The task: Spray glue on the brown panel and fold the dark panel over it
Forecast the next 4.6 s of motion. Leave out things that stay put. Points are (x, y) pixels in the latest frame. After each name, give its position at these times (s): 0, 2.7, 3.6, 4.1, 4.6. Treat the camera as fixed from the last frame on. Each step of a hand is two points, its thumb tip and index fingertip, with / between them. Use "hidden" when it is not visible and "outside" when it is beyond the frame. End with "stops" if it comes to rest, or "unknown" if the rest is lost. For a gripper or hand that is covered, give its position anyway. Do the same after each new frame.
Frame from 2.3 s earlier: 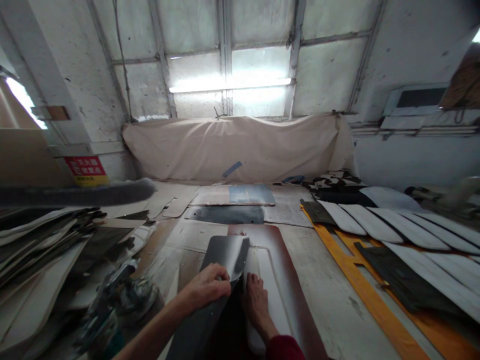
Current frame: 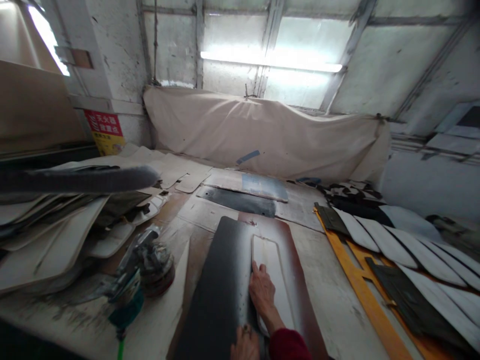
dark grey masking sheet: (221, 290) (227, 278) (230, 275) (227, 277) (227, 280)
left hand: (250, 351)/(258, 333) (216, 247)/(215, 249) (216, 247)/(215, 249) (214, 249)/(211, 249) (210, 250)/(209, 248)
right hand: (257, 274)/(253, 263) (287, 319)/(289, 299) (259, 250)/(257, 245) (254, 250)/(250, 252) (258, 255)/(253, 247)

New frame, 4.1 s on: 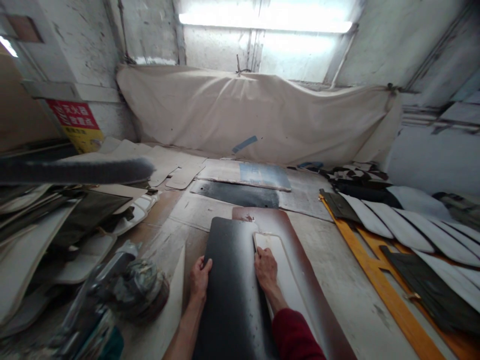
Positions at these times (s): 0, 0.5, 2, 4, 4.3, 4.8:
dark grey masking sheet: (231, 290) (232, 292) (233, 317) (230, 315) (220, 305) (228, 321)
white rounded panel with olive fabric: (279, 280) (278, 282) (284, 287) (285, 286) (285, 290) (290, 290)
left hand: (213, 257)/(210, 257) (208, 258)/(208, 255) (268, 352)/(282, 351) (241, 302)/(238, 284) (243, 327)/(243, 303) (252, 328)/(256, 301)
right hand: (260, 254)/(256, 255) (265, 258)/(258, 249) (296, 351)/(292, 345) (283, 325)/(272, 322) (284, 333)/(273, 304) (310, 327)/(302, 299)

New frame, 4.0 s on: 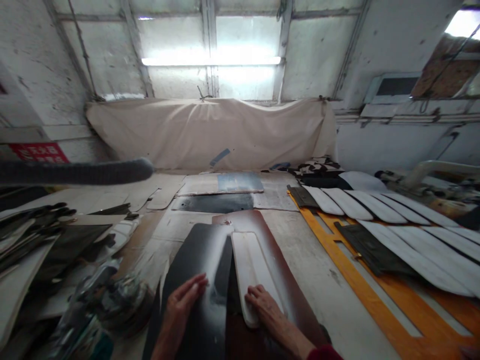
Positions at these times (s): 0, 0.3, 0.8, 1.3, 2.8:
dark grey masking sheet: (201, 298) (196, 295) (201, 306) (211, 314) (212, 315)
left hand: (207, 284)/(210, 275) (214, 306)/(216, 291) (220, 305)/(225, 286) (237, 332)/(247, 311) (236, 339)/(252, 339)
right hand: (254, 304)/(246, 305) (255, 310)/(246, 289) (271, 297)/(266, 278) (262, 306)/(262, 307) (260, 328)/(252, 318)

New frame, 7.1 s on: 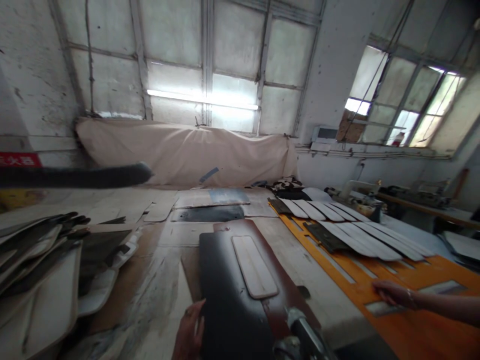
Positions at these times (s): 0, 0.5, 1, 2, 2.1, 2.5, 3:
metal glue spray gun: (301, 338) (313, 337) (311, 339) (314, 328) (315, 327) (308, 330) hidden
left hand: (200, 317)/(202, 302) (195, 318)/(195, 306) (189, 327)/(187, 314) (187, 333)/(185, 319) (187, 333)/(186, 318) (186, 334)/(187, 320) (185, 332)/(183, 317)
right hand: (373, 273)/(384, 299) (383, 267)/(384, 292) (373, 268)/(381, 292) unknown

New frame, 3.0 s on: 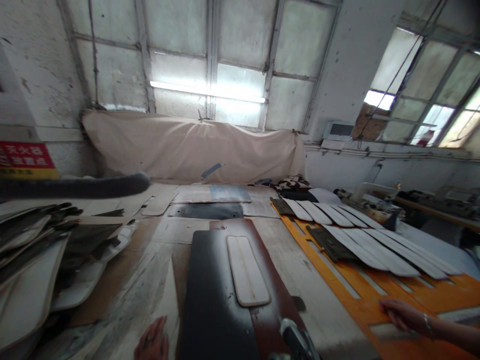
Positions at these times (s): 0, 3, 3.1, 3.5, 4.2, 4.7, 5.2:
metal glue spray gun: hidden hidden (307, 343) outside outside outside outside

